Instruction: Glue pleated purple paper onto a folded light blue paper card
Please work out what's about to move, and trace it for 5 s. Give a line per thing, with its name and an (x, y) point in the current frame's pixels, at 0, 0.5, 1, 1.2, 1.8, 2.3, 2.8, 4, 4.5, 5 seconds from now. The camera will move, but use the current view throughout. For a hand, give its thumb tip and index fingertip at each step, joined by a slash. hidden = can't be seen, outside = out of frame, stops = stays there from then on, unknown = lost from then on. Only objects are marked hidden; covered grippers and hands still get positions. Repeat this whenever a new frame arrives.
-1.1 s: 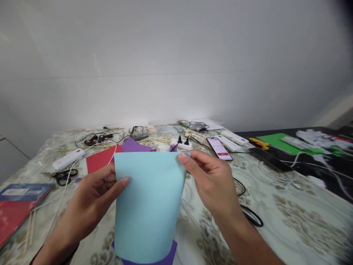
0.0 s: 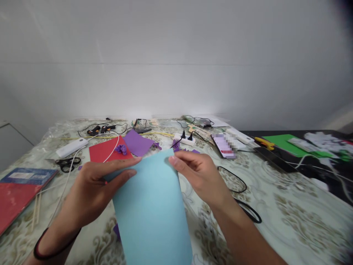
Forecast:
light blue paper sheet: (152, 210) (149, 207) (142, 203) (139, 199) (133, 190) (129, 165) (154, 178) (155, 172) (155, 180) (150, 182)
left hand: (135, 171)/(139, 160) (129, 165)/(134, 154) (121, 159)/(121, 148) (117, 157)/(119, 147) (107, 148)/(108, 139) (106, 142)/(105, 135) (134, 180)/(144, 157) (119, 169)/(125, 152) (119, 170)/(128, 155) (122, 173)/(132, 159)
right hand: (167, 157)/(172, 173) (163, 157)/(163, 168) (158, 161)/(164, 175) (157, 163)/(166, 178) (156, 171)/(166, 184) (149, 184)/(130, 183) (168, 164)/(170, 170) (182, 149)/(180, 151) (179, 153)/(177, 152) (171, 159)/(171, 161)

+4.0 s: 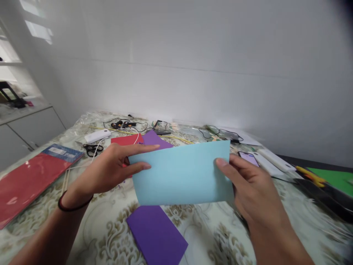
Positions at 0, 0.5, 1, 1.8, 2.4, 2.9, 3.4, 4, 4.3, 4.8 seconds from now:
light blue paper sheet: (182, 175) (182, 183) (177, 184) (177, 194) (170, 166) (172, 163) (170, 164) (168, 157) (166, 156) (166, 152)
left hand: (148, 163)/(154, 149) (149, 165)/(158, 153) (152, 168)/(161, 157) (159, 175)/(176, 161) (148, 151)/(151, 136) (147, 145)/(144, 128) (149, 146)/(147, 131) (146, 144)/(146, 129) (142, 143)/(144, 127) (147, 144)/(149, 138)
right hand: (217, 158)/(212, 160) (212, 162)/(206, 161) (203, 167)/(200, 168) (195, 169)/(194, 181) (204, 160)/(196, 156) (215, 154)/(211, 173) (220, 151)/(207, 150) (197, 157)/(194, 168) (190, 160)/(185, 170) (183, 163)/(181, 173)

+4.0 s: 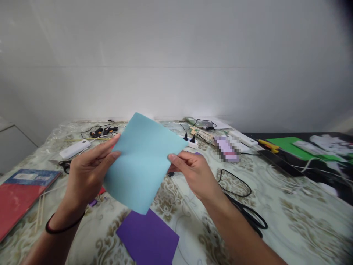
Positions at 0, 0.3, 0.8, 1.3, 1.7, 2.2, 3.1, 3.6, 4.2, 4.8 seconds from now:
light blue paper sheet: (142, 160) (140, 160) (142, 156) (137, 145) (132, 140) (136, 141) (147, 156) (150, 169) (150, 174) (149, 169)
left hand: (119, 152)/(117, 137) (115, 152)/(114, 136) (122, 152)/(124, 144) (119, 149)/(119, 155) (114, 146)/(115, 149) (116, 148)/(114, 155) (124, 156)/(118, 167) (130, 164)/(112, 175) (131, 168)/(113, 180) (121, 154)/(117, 127)
right hand: (168, 155)/(169, 166) (162, 160)/(162, 170) (158, 163)/(160, 173) (155, 165)/(165, 177) (153, 165)/(158, 177) (158, 164)/(174, 179) (167, 156)/(169, 167) (177, 150)/(189, 168) (186, 146)/(182, 164) (166, 157)/(174, 169)

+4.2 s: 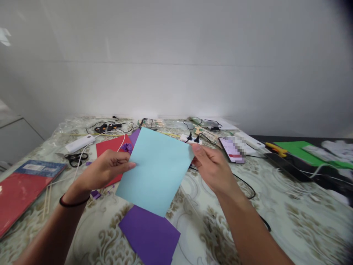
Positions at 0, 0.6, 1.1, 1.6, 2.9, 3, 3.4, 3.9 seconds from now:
light blue paper sheet: (154, 170) (154, 166) (154, 178) (158, 176) (123, 177) (114, 171) (157, 187) (128, 174)
left hand: (136, 163)/(118, 174) (126, 149)/(123, 122) (135, 157)/(136, 147) (137, 166)/(142, 152) (94, 142)/(92, 142) (88, 137)/(87, 136) (153, 175)/(158, 177) (92, 148)/(93, 144)
right hand: (192, 144)/(187, 161) (172, 154)/(178, 167) (170, 161)/(186, 173) (172, 160)/(183, 174) (187, 170)/(191, 184) (196, 154)/(194, 165) (161, 174)/(157, 177) (182, 167)/(181, 173)

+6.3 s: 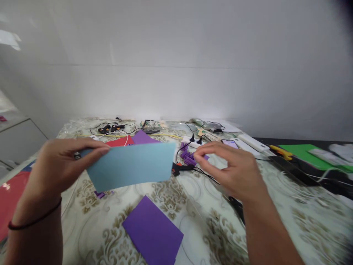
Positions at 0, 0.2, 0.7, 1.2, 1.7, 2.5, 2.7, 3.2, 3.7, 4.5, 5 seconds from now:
light blue paper sheet: (131, 165) (139, 149) (143, 176) (154, 214) (144, 214) (159, 231) (160, 231) (156, 238) (155, 250) (159, 244) (167, 245)
left hand: (107, 149)/(107, 147) (103, 138)/(103, 138) (116, 142)/(137, 141) (138, 175)/(156, 173) (146, 185)/(147, 196) (160, 190)/(158, 202) (160, 189)/(157, 202) (147, 182)/(151, 181) (146, 214)/(153, 194) (143, 220)/(153, 198) (145, 229)/(153, 204)
right hand: (197, 155)/(197, 160) (185, 150)/(183, 141) (176, 165)/(182, 175) (177, 174)/(175, 184) (184, 189)/(170, 162) (159, 195)/(161, 202) (160, 192)/(159, 200) (178, 193)/(185, 201) (186, 203)/(195, 215) (189, 209)/(203, 222) (189, 223)/(204, 238)

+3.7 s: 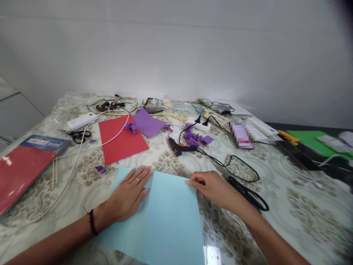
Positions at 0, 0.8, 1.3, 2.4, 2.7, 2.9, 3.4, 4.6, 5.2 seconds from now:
light blue paper sheet: (154, 218) (159, 214) (165, 214) (175, 201) (178, 205) (181, 194) (192, 191) (171, 184) (166, 198)
light blue paper half sheet: hidden hidden hidden (130, 190) (131, 191) (132, 187) (134, 184) (5, 152) (52, 172)
dark purple folded paper: (156, 206) (156, 206) (156, 206) (156, 206) (156, 206) (156, 206) (156, 206) (156, 206) (140, 219)
left hand: (146, 189)/(154, 172) (144, 194)/(154, 175) (146, 201)/(153, 181) (146, 199)/(153, 179) (145, 197)/(153, 176) (146, 201)/(154, 179) (148, 205)/(155, 183) (37, 178)/(36, 162) (138, 196)/(145, 185)
right hand: (186, 181)/(195, 190) (189, 186)/(202, 197) (189, 198)/(201, 210) (189, 210)/(202, 224) (192, 218)/(201, 233) (193, 206)/(198, 219) (204, 212)/(209, 225) (186, 213)/(180, 197) (172, 239)/(167, 212)

